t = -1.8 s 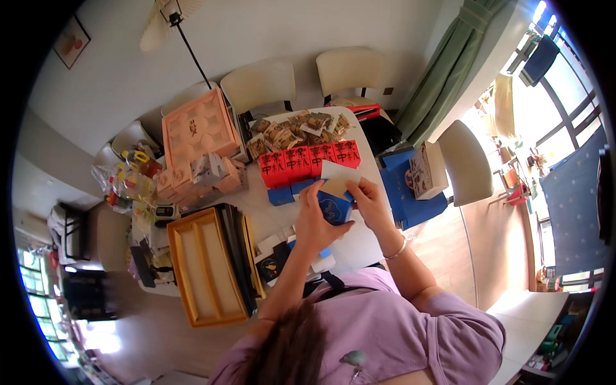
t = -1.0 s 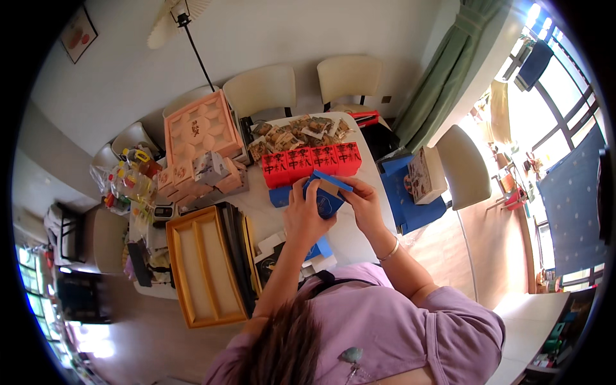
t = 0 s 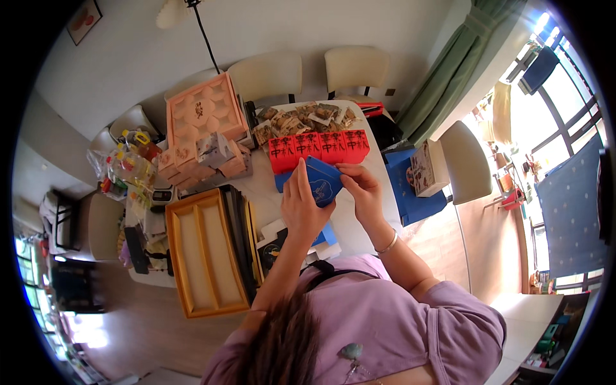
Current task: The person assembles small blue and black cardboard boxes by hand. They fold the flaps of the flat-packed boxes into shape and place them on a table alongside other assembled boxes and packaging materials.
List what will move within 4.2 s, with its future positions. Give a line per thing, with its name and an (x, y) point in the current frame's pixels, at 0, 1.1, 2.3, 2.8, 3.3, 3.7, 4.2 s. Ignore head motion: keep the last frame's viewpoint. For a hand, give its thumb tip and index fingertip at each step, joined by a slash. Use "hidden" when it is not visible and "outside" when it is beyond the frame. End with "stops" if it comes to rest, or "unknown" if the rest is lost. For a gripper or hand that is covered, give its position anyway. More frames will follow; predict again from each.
small blue cardboard box: (322, 181) (332, 193) (334, 201) (340, 196) (336, 196) stops
left hand: (329, 197)/(302, 158) (337, 210)/(331, 178) (320, 191)/(331, 194) (341, 202)/(319, 179) (344, 213)/(324, 183) (342, 213)/(317, 182) (340, 210)/(315, 174)
right hand: (343, 178)/(341, 171) (342, 199)/(343, 180) (350, 204)/(344, 187) (355, 179)/(349, 182) (358, 177)/(347, 175) (349, 187)/(341, 179) (349, 187)/(347, 184)

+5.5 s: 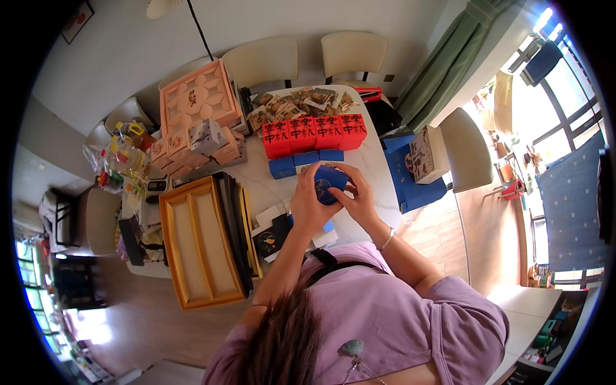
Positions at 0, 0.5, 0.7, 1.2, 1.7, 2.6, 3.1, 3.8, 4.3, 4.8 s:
small blue cardboard box: (330, 184) (327, 191) (320, 188) (333, 185) (364, 166) (354, 153) stops
small blue cardboard box: (325, 228) (325, 228) (325, 228) (325, 228) (325, 228) (325, 228) (309, 213) (300, 192) (335, 185) (327, 193)
left hand: (341, 198)/(322, 164) (318, 187)/(323, 173) (299, 178)/(326, 171) (328, 198)/(317, 184) (315, 186)/(290, 172) (292, 180)/(264, 172) (304, 222)/(297, 222) (281, 193)/(288, 185) (320, 203)/(308, 174) (311, 192)/(309, 174)
right hand: (335, 186)/(335, 171) (328, 216)/(334, 167) (327, 216)/(333, 167) (336, 206)/(351, 170) (366, 178)/(367, 161) (351, 171)/(369, 164) (317, 231)/(327, 227) (317, 201)/(317, 183) (364, 163)/(344, 162) (344, 175)/(336, 173)

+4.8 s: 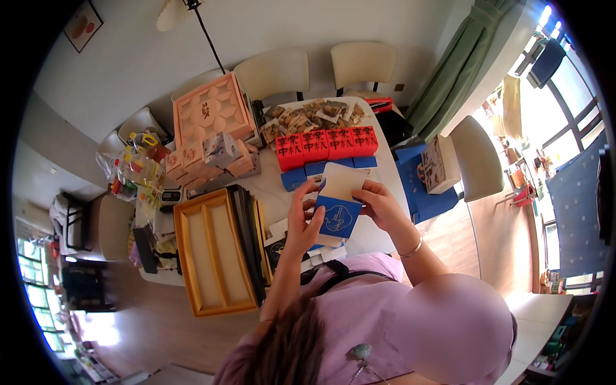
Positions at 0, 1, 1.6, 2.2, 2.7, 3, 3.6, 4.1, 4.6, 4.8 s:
small blue cardboard box: (338, 209) (334, 200) (331, 198) (331, 201) (326, 201) (326, 201) (332, 194) (332, 204) (336, 210) (338, 212)
left hand: (323, 206)/(321, 188) (348, 218)/(321, 187) (343, 216)/(321, 185) (344, 216)/(312, 179) (341, 212)/(320, 180) (339, 214)/(323, 186) (336, 203)/(323, 192) (314, 195)/(330, 193) (325, 201)/(331, 201) (328, 202)/(321, 197)
right hand: (355, 189)/(347, 187) (352, 188)/(350, 177) (352, 187)/(348, 181) (349, 192)/(350, 188) (342, 202)/(340, 186) (342, 206)/(341, 189) (348, 204)/(347, 185) (351, 212)/(348, 190) (356, 198)/(350, 196) (353, 194)/(348, 195)

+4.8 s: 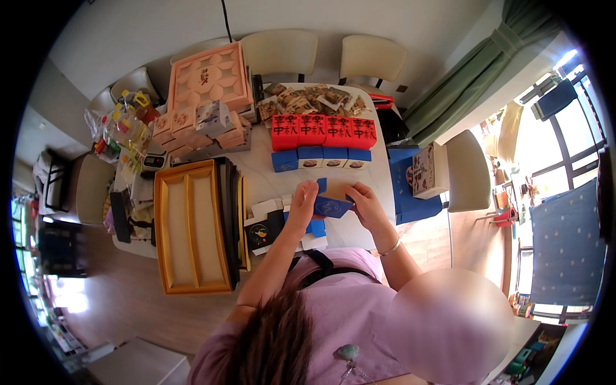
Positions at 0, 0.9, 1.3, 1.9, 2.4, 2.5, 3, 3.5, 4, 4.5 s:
small blue cardboard box: (332, 201) (336, 202) (337, 202) (336, 198) (334, 197) (335, 197) (331, 196) (328, 197) (326, 195) (309, 178)
left hand: (319, 189)/(312, 183) (345, 220)/(329, 182) (338, 224)/(338, 189) (340, 217)/(327, 183) (338, 215)/(326, 183) (339, 215)/(327, 183) (337, 214)/(320, 180) (337, 211)/(321, 171) (337, 210)/(320, 179) (305, 193)/(290, 174)
right hand: (345, 186)/(340, 186) (356, 177)/(352, 171) (355, 174)/(349, 176) (361, 175)/(351, 175) (346, 187)/(348, 171) (346, 184)/(349, 168) (344, 187)/(338, 178) (340, 193)/(336, 181) (332, 200)/(335, 188) (320, 185)/(318, 164)

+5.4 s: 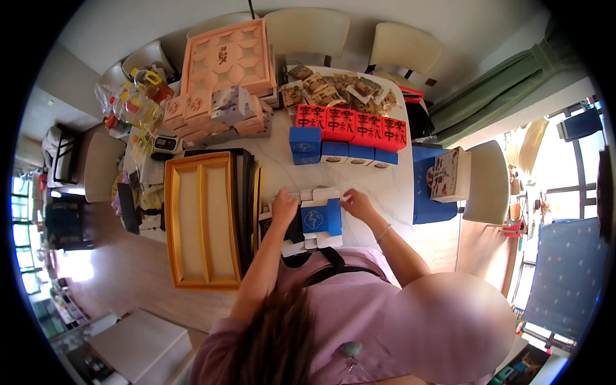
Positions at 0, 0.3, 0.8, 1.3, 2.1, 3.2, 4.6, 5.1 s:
small blue cardboard box: (319, 218) (319, 220) (330, 231) (416, 350) (417, 379) (402, 314) (409, 307) (413, 305)
left hand: (296, 200)/(286, 186) (304, 220)/(297, 211) (314, 210)/(314, 209) (360, 205)/(348, 164) (366, 232)/(360, 206) (366, 228)/(350, 187) (358, 220)/(339, 177) (357, 218)/(341, 177)
right hand: (339, 202)/(344, 194) (334, 221)/(339, 211) (336, 210)/(341, 205) (372, 206)/(373, 181) (391, 201)/(379, 192) (384, 190)/(376, 184) (379, 195)/(380, 189) (377, 196)/(378, 193)

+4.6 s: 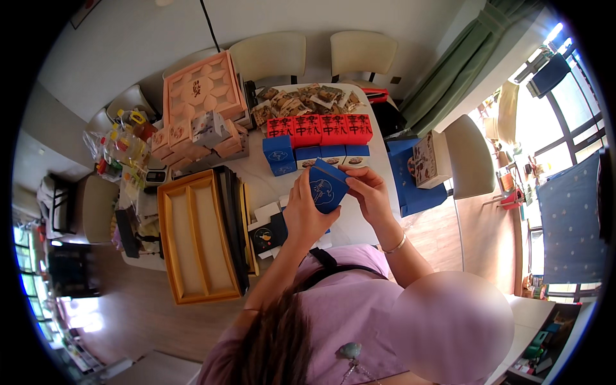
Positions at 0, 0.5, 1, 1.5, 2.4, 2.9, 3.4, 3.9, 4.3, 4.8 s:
small blue cardboard box: (327, 187) (328, 187) (332, 188) (325, 191) (330, 175) (326, 188) (329, 200) (335, 198) (334, 196) (332, 192)
left hand: (336, 207)/(308, 168) (336, 206)/(309, 168) (332, 206)/(319, 168) (336, 208)/(319, 173) (328, 192)/(297, 171) (301, 181)/(314, 174) (318, 189)/(320, 187) (343, 213)/(320, 173) (341, 214)/(322, 182) (338, 212)/(320, 176)
right hand: (350, 179)/(349, 173) (348, 180)/(348, 177) (344, 180)/(344, 173) (333, 197)/(333, 177) (347, 184)/(347, 171) (341, 197)/(341, 175) (343, 188)/(337, 186) (348, 181)/(343, 179) (361, 171)/(349, 164) (352, 179)/(339, 172)

